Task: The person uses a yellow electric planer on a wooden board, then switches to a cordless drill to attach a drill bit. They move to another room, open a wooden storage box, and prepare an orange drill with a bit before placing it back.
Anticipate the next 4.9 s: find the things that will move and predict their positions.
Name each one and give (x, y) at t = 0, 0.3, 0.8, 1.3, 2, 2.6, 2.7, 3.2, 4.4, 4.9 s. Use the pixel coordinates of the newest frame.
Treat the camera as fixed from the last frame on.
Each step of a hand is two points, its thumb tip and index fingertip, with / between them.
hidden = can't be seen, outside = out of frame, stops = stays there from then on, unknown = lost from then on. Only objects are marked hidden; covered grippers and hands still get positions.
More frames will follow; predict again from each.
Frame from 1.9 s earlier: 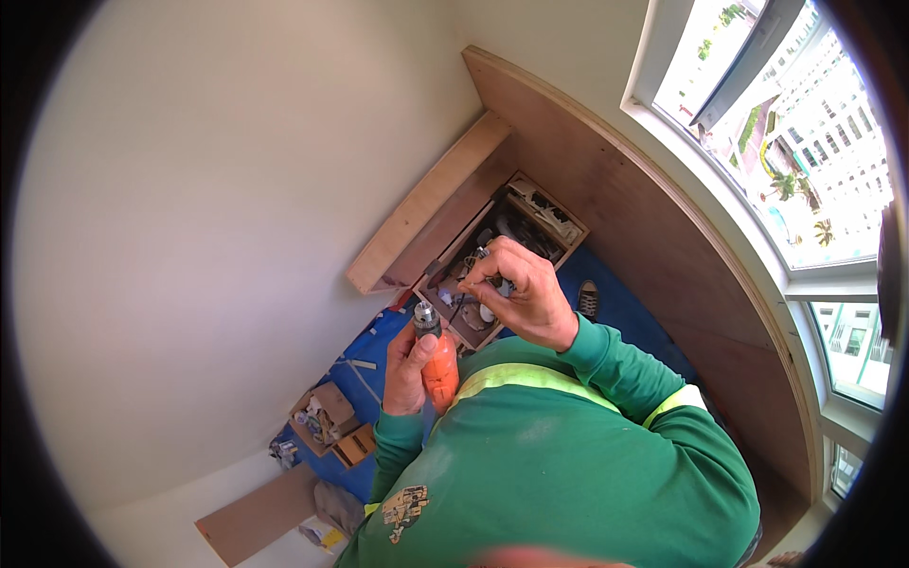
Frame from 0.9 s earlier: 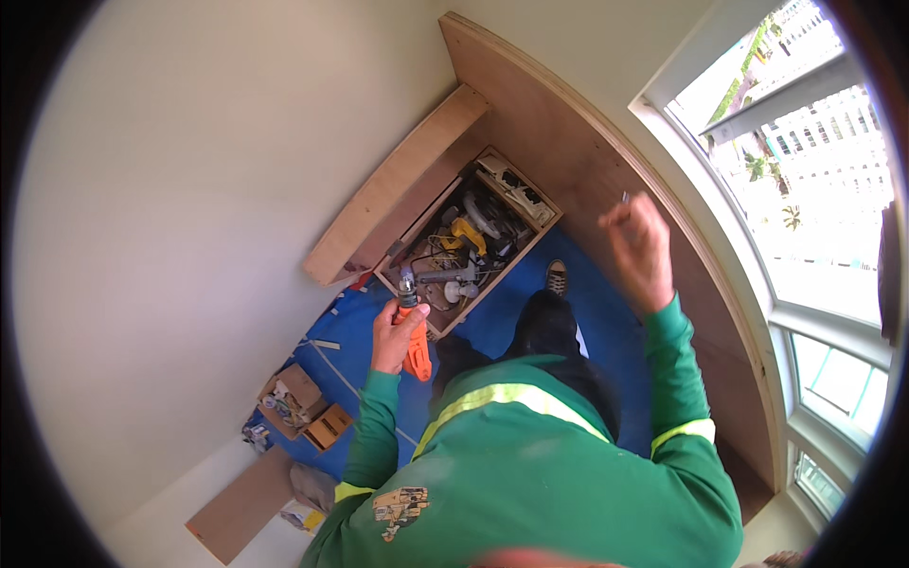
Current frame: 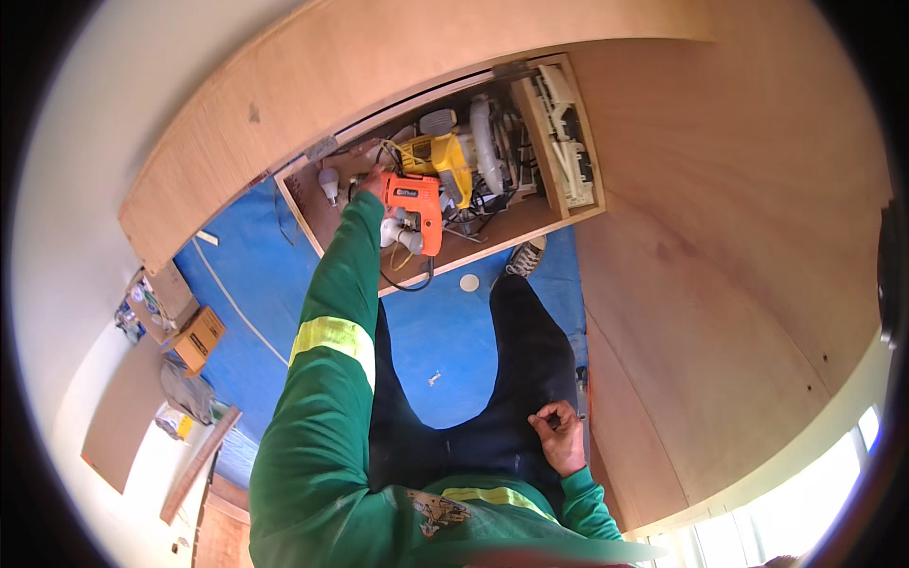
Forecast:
small metal drill bit: (552, 420) (543, 411) (505, 434) hidden hidden hidden hidden hidden hidden hidden
left hand: (380, 162)/(394, 177) (400, 165)/(386, 187) (386, 320)/(389, 313) (449, 474)/(492, 465) (371, 510)/(363, 496) (373, 492)/(372, 483) (379, 480)/(379, 472) (353, 482)/(353, 474) (353, 419)/(355, 411) (351, 419)/(353, 411)
right hand: (533, 418)/(541, 417) (523, 410)/(532, 410) (478, 436)/(485, 429) (477, 506)/(479, 492) (422, 444)/(426, 436) (285, 425)/(289, 417) (235, 467)/(235, 460) (376, 492)/(375, 482) (432, 233)/(428, 227) (437, 231)/(436, 221)

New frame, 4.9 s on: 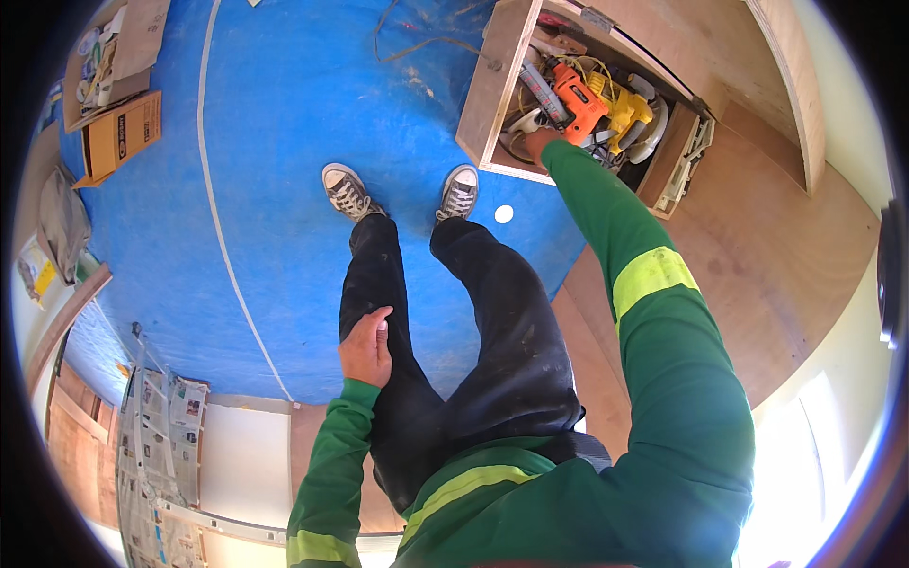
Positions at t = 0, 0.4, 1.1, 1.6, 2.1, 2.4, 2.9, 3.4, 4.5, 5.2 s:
left hand: (382, 323)/(389, 311) (374, 321)/(382, 308) (372, 316)/(378, 307) (373, 316)/(377, 306) (371, 312)/(376, 303) (367, 309)/(373, 301) (367, 306)/(370, 299) (387, 306)/(388, 300) (336, 341)/(333, 318) (292, 347)/(288, 332)
right hand: (538, 152)/(537, 143) (536, 151)/(537, 141) (539, 153)/(541, 141) (549, 168)/(542, 166) (544, 166)/(543, 166) (539, 164)/(536, 164) (538, 156)/(536, 154) (491, 296)/(492, 292) (546, 324)/(536, 321) (540, 329)/(533, 324)

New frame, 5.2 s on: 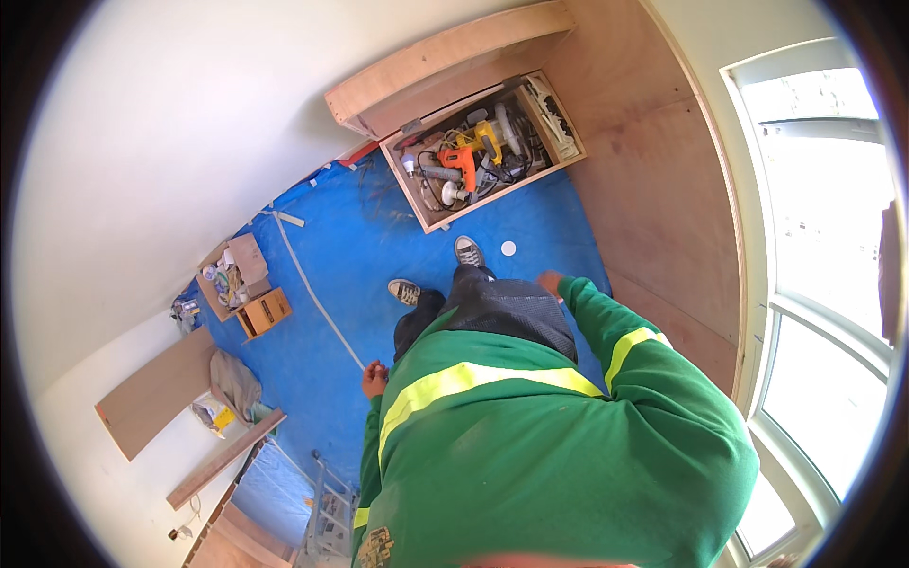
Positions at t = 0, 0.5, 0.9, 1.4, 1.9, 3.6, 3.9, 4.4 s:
left hand: (377, 362)/(375, 357) (377, 374)/(376, 370) (385, 396)/(382, 396) (386, 410)/(387, 409) (400, 443)/(401, 441) (410, 440)/(409, 427) (411, 445)/(412, 433) (415, 436)/(417, 428)
right hand: (530, 295)/(534, 297) (528, 295)/(528, 295) (532, 284)/(538, 288) (529, 316)/(532, 315) (504, 341)/(508, 339) (351, 291)/(358, 288) (282, 377)/(283, 371) outside

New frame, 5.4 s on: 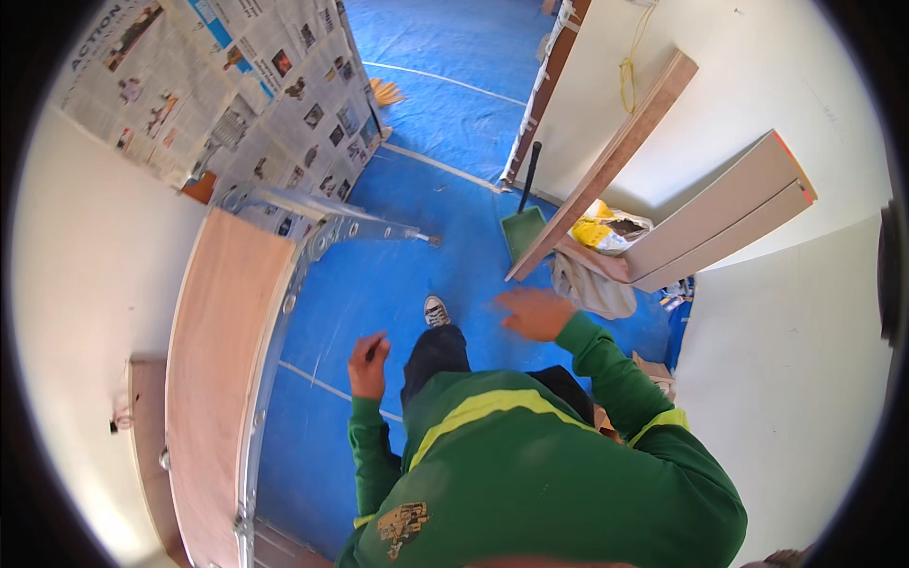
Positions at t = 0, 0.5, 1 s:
left hand: (387, 344)/(383, 334) (403, 171)/(403, 163) (362, 219)/(365, 221)
right hand: (508, 326)/(503, 302) (568, 281)/(577, 271) (546, 161)/(550, 159)

